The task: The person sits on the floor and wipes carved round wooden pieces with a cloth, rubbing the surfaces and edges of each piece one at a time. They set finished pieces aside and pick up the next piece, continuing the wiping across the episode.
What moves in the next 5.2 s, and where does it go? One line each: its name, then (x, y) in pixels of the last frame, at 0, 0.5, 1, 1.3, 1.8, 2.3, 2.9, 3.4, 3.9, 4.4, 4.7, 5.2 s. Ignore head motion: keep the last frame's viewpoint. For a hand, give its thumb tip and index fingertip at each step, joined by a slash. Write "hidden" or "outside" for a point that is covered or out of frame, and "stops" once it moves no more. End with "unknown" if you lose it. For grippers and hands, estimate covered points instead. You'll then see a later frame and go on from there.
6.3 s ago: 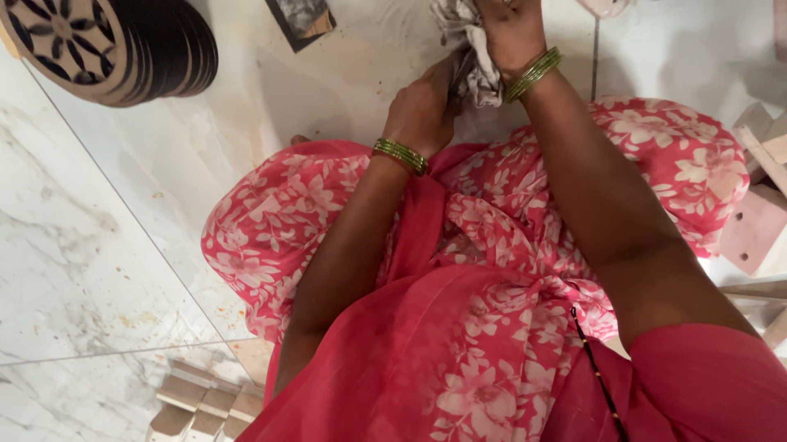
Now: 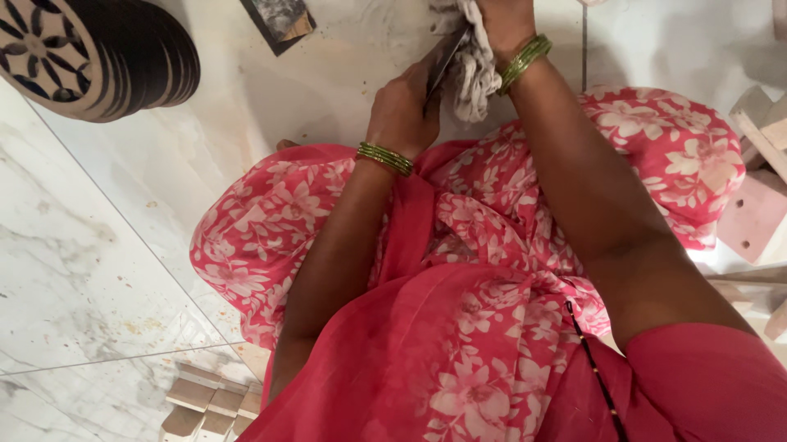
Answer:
carved round wooden coaster: (443, 64) (436, 64) (436, 43) (433, 12) (428, 75) (438, 73) (440, 78) (445, 78) (436, 72) (422, 68) (419, 62) (422, 61)
crumpled off-white cloth: (472, 59) (481, 44) (489, 29) (484, 7) (447, 27) (471, 44) (415, 29) (438, 2) (413, 32) outside (424, 71) (422, 59)
left hand: (434, 92)/(440, 45) (434, 88)/(437, 47) (437, 64)/(432, 25) (443, 36)/(443, 17) (408, 61)/outside (405, 65)/outside (393, 49)/outside (385, 59)/outside (373, 44)/outside (349, 56)/outside (346, 43)/outside (354, 48)/outside

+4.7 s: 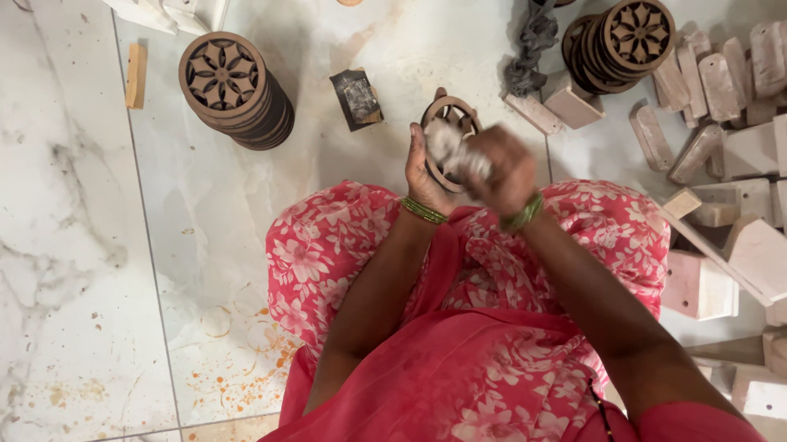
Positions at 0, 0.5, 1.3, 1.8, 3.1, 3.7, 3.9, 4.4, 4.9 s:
carved round wooden coaster: (453, 144) (453, 145) (434, 126) (432, 167) (444, 144) (423, 133) (429, 138) (411, 126) (395, 117)
crumpled off-white cloth: (455, 150) (454, 142) (450, 154) (468, 147) (450, 86) (424, 120) (432, 112) (416, 127) (403, 156)
left hand: (410, 123)/(448, 97) (415, 126)/(448, 93) (384, 112)/(420, 79) (385, 149)/(421, 108) (418, 126)/(442, 110) (392, 114)/(419, 93) (395, 120)/(421, 99) (376, 117)/(402, 91) (354, 110)/(372, 75)
right hand: (464, 146)/(469, 137) (473, 141)/(468, 131) (458, 160)/(462, 145) (481, 160)/(482, 146) (447, 105)/(452, 91) (434, 132)/(437, 111) (439, 121)/(444, 102) (429, 134)/(433, 113) (425, 156)/(425, 131)

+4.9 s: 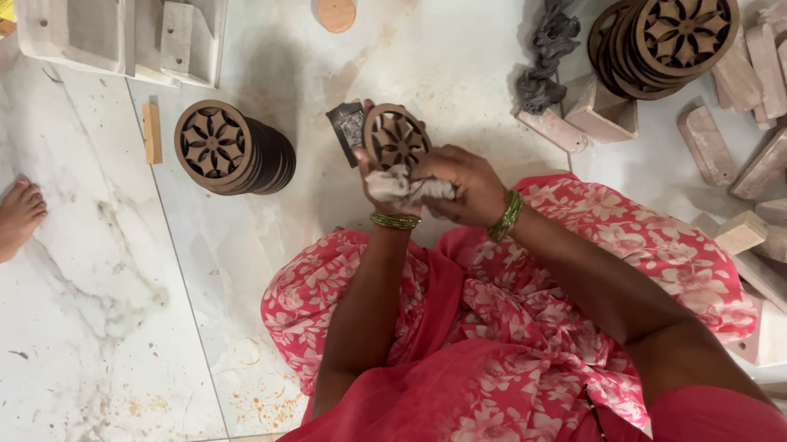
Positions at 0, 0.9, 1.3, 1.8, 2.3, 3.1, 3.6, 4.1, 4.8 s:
carved round wooden coaster: (397, 146) (417, 160) (430, 169) (443, 171) (446, 166) (418, 159) (404, 153) stops
crumpled off-white cloth: (408, 188) (417, 161) (437, 136) (459, 123) (470, 120) (426, 140) (448, 150) (448, 155) (443, 164)
left hand: (352, 147)/(370, 104) (401, 151)/(422, 122) (393, 153)/(426, 128) (405, 155)/(438, 135) (409, 153)/(439, 129) (384, 149)/(400, 111) (366, 145)/(384, 105) (382, 145)/(394, 104) (382, 143)/(395, 106)
right hand: (432, 184)/(429, 161) (433, 173)/(435, 141) (431, 164)/(432, 138) (449, 139)/(448, 128) (454, 133)/(455, 121) (441, 151)/(438, 135) (449, 162)/(444, 144) (449, 162)/(448, 146) (441, 166)/(440, 150)

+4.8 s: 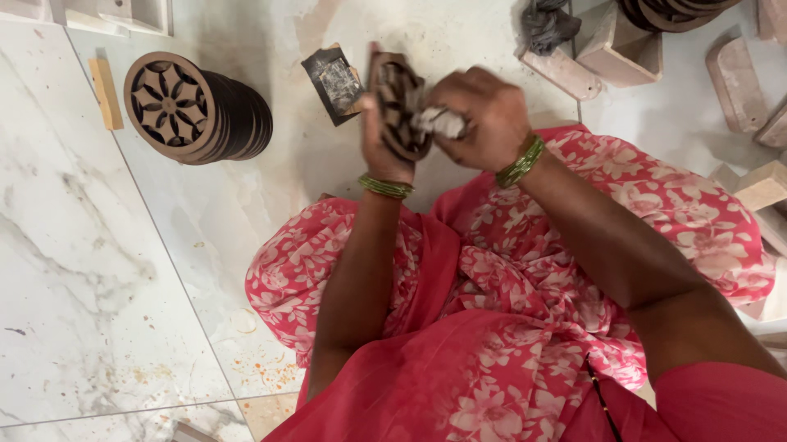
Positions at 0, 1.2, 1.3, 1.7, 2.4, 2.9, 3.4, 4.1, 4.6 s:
carved round wooden coaster: (400, 107) (438, 126) (434, 117) (406, 106) (404, 119) (417, 137) (451, 125) stops
crumpled off-white cloth: (437, 119) (458, 93) (438, 104) (440, 103) (449, 127) (500, 75) (465, 91) (475, 115) (473, 113)
left hand: (366, 97)/(381, 50) (427, 120)/(438, 76) (409, 117)/(423, 68) (359, 110)/(379, 47) (337, 102)/(386, 72) (399, 141)/(400, 123) (465, 126)/(460, 111) (464, 128)/(461, 112) (458, 129)/(456, 111)
right hand: (435, 120)/(433, 102) (443, 115)/(442, 99) (436, 132)/(436, 114) (444, 107)/(449, 94) (463, 138)/(462, 113) (501, 64)/(508, 34) (466, 101)/(468, 74) (465, 96)/(462, 84) (462, 91)/(461, 77)

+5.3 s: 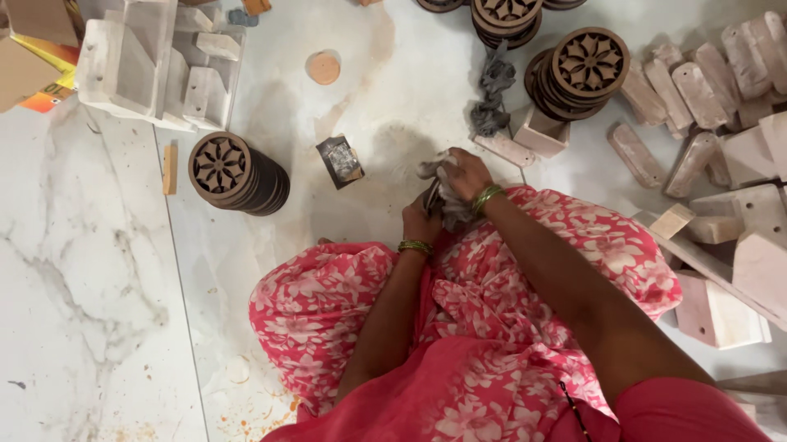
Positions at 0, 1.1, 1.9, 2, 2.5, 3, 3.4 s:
crumpled off-white cloth: (448, 184) (453, 185) (431, 187) (432, 181) (428, 191) (432, 181) (456, 180)
right hand: (440, 171)/(440, 163) (444, 168)/(447, 157) (438, 179)/(437, 167) (438, 177)/(438, 163) (439, 182)/(436, 168) (441, 175)/(441, 161) (445, 161)/(450, 151)

